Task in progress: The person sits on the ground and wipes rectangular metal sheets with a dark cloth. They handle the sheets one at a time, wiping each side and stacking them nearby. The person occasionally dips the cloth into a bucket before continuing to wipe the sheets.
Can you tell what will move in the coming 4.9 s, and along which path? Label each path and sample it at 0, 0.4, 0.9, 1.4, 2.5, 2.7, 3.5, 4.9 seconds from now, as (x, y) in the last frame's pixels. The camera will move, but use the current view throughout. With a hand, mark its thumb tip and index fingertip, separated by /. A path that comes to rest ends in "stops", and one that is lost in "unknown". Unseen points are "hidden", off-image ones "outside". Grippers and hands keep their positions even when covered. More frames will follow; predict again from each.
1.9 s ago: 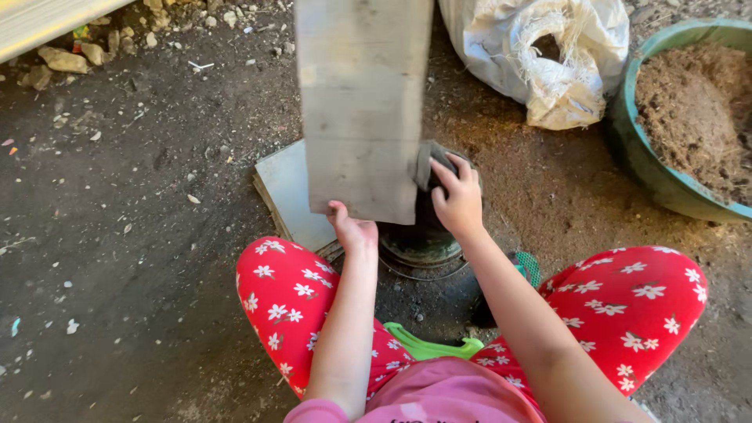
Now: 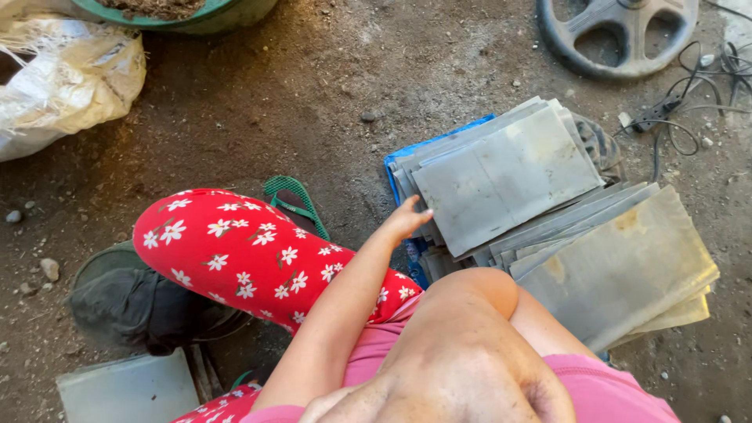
dark cloth: (135, 305) (135, 305) (135, 305) (145, 291) (133, 286) (129, 290) (55, 276) (137, 343)
rectangular metal sheet: (508, 176) (242, 307) hidden hidden hidden hidden hidden hidden
rectangular metal sheet: (129, 394) (129, 394) (129, 394) (129, 394) (123, 406) (97, 421) (171, 291) (163, 267)
left hand: (438, 206)/(420, 190) (92, 257)/(53, 233) (176, 408)/(185, 400) (186, 359)/(195, 355) outside outside (133, 390)/(133, 383) (162, 376)/(166, 365)
right hand: outside outside (137, 318)/(106, 308) (154, 305)/(128, 298) (152, 308)/(128, 300) (147, 316)/(121, 302) (70, 273)/(29, 275) (158, 376)/(130, 375)

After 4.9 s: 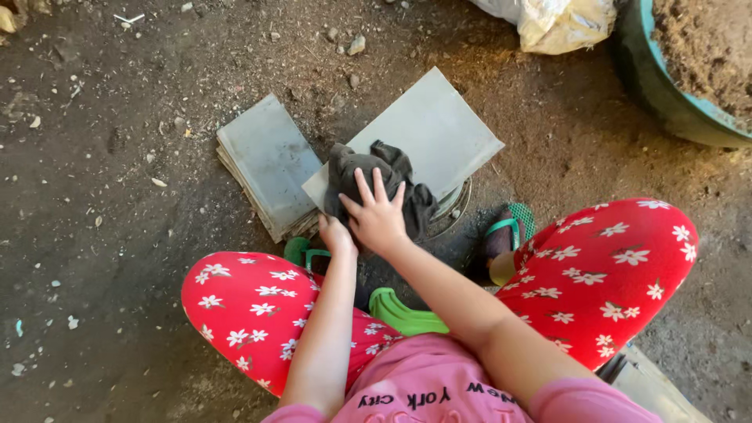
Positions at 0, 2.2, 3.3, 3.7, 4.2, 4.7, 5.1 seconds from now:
dark cloth: (376, 186) (603, 77) (530, 93) (389, 170) (543, 107) (328, 123) (525, 28)
rectangular metal sheet: (409, 150) (380, 139) (410, 178) (408, 173) (403, 177) (413, 107) (391, 128)
left hand: (323, 199)/(328, 194) (306, 74)/(305, 82) (314, 195)/(318, 197) (312, 201)/(318, 200) (307, 193)/(318, 193) (309, 171)/(312, 171) (304, 177)/(309, 183)
right hand: (351, 215)/(344, 191) (607, 42)/(632, 8) (507, 82)/(505, 61) (381, 185)/(368, 166) (529, 86)/(534, 65) (356, 157)/(312, 119) (516, 43)/(498, 12)

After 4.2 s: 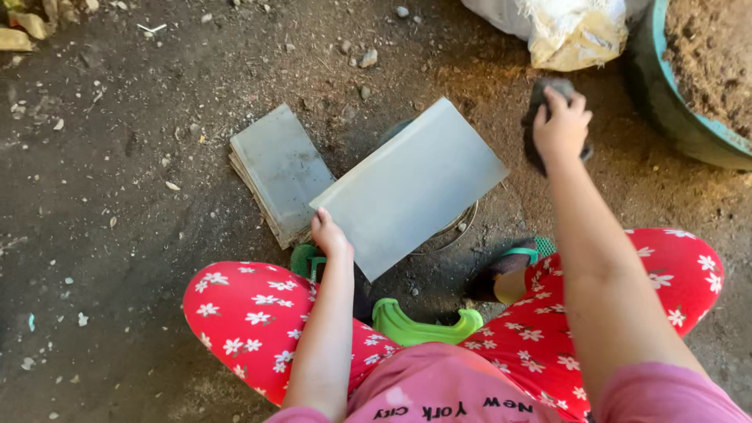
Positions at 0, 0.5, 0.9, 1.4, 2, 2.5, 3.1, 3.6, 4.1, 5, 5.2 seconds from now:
dark cloth: (550, 123) (332, 136) (531, 46) (461, 152) (577, 106) (534, 101) (377, 201) (524, 77) (450, 126) (583, 71) (507, 73)
rectangular metal sheet: (409, 188) (419, 120) (397, 139) (382, 146) (391, 159) (384, 149) (420, 172) (420, 180) (405, 198) (403, 173) (403, 173)
left hand: (313, 201)/(323, 201) (315, 180)/(318, 180) (309, 186)/(314, 192) (290, 189)/(296, 191) (382, 237)/(390, 227) (349, 211)/(339, 199) (359, 223)/(353, 207) (340, 208)/(343, 206) (326, 205)/(332, 208) (425, 146)/(423, 132) (483, 26)/(528, 43)
right hand: (536, 102)/(541, 82) (359, 169)/(316, 132) (522, 61)/(505, 30) (463, 131)/(465, 98) (594, 84)/(606, 41) (572, 87)/(579, 35) (365, 225)/(355, 205) (506, 79)/(499, 58) (421, 133)/(412, 120) (597, 28)/outside (537, 72)/(545, 40)

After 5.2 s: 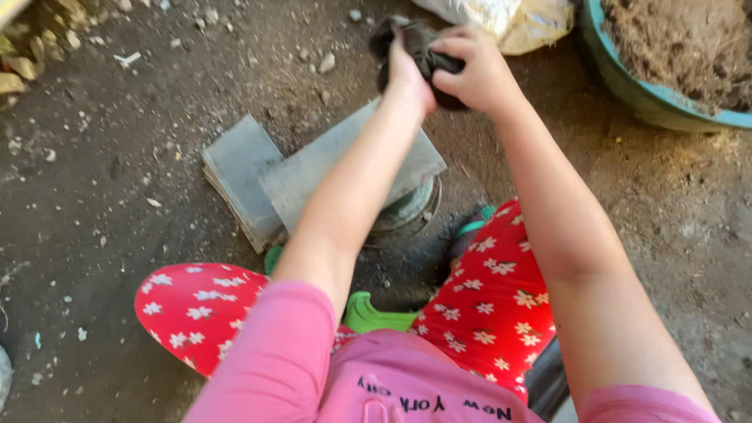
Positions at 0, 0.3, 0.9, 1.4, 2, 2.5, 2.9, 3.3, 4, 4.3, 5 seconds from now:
dark cloth: (423, 61) (461, 70) (537, 89) (333, 141) (407, 90) (336, 182) (429, 130) (486, 122) (293, 124) (452, 85) (348, 109)
rectangular metal sheet: (350, 170) (350, 170) (350, 137) (369, 172) (376, 188) (379, 179) (371, 182) (379, 170) (351, 127) (335, 133) (309, 42)
left hand: (392, 18)/(443, 30) (449, 24)/(448, 30) (350, 62)/(348, 65) (273, 193)/(281, 203) (292, 211)/(294, 220) (299, 206)/(290, 212) (302, 213)/(289, 216) (300, 190)/(293, 197) (252, 165)/(253, 165) (260, 174)/(261, 170) (237, 160)/(241, 152)

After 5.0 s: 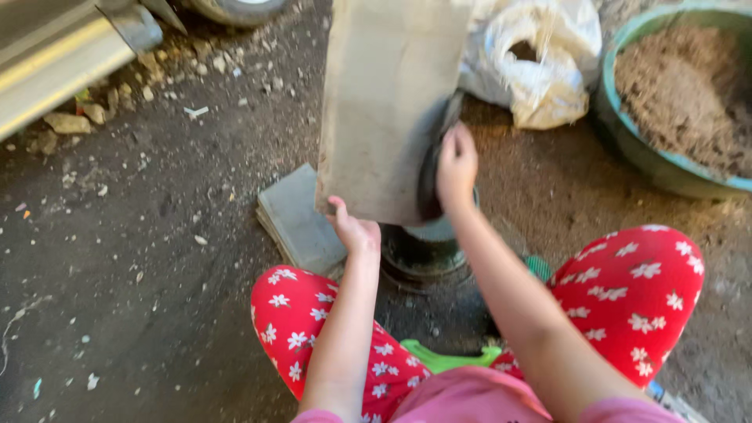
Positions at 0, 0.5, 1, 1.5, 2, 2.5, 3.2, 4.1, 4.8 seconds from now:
dark cloth: (437, 153) (439, 200) (440, 211) (440, 211) (440, 211) (440, 211) (434, 200) stops
rectangular metal sheet: (388, 106) (362, 117) (706, 164) outside outside hidden hidden hidden hidden
rectangular metal sheet: (300, 219) (300, 219) (300, 219) (300, 219) (300, 219) (300, 219) (305, 226) (310, 220) (282, 218)
left hand: (318, 195)/(314, 191) (330, 193)/(344, 176) (404, 212)/(413, 193) (353, 203)/(360, 195) (352, 217)/(355, 209) (353, 241)/(349, 241) (323, 269)/(307, 275) (352, 242)/(353, 247) (305, 233)/(294, 243)
right hand: (451, 132)/(455, 121) (438, 185)/(440, 174) outside outside outside (511, 226)/(501, 203) (412, 214)/(412, 198) (413, 217)/(413, 201) (404, 211)/(405, 188)

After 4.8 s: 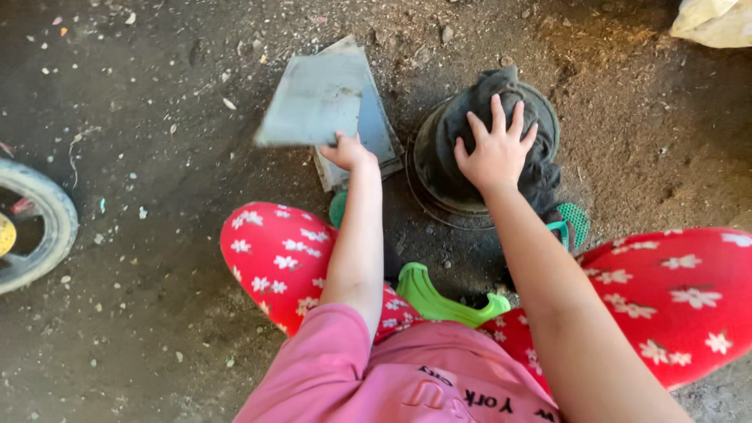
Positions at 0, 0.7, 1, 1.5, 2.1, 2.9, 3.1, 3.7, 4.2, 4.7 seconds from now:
dark cloth: (499, 135) (511, 148) (564, 147) (417, 135) (658, 118) (641, 89) (673, 61) (692, 88) (733, 13) outside
rectangular metal sheet: (315, 101) (380, 81) (328, 86) (493, 96) (482, 143) (479, 148) (482, 133) (478, 134) (478, 138) (478, 144)
left hand: (337, 127)/(324, 135) (321, 114)/(318, 109) (285, 118)/(283, 116) (376, 163)/(377, 157) (398, 188)/(401, 188) (393, 168)/(395, 166) (403, 171)/(406, 167) (419, 158)/(395, 139) outside (568, 91)/(562, 63)
right hand: (455, 138)/(466, 107) (488, 180)/(493, 131) (570, 130)/(595, 80) (445, 159)/(431, 116) (650, 100)/(668, 68) (619, 61)/(633, 45) (665, 45)/(675, 16) (685, 74)/(694, 29) (693, 62)/(711, 3) (750, 64)/outside

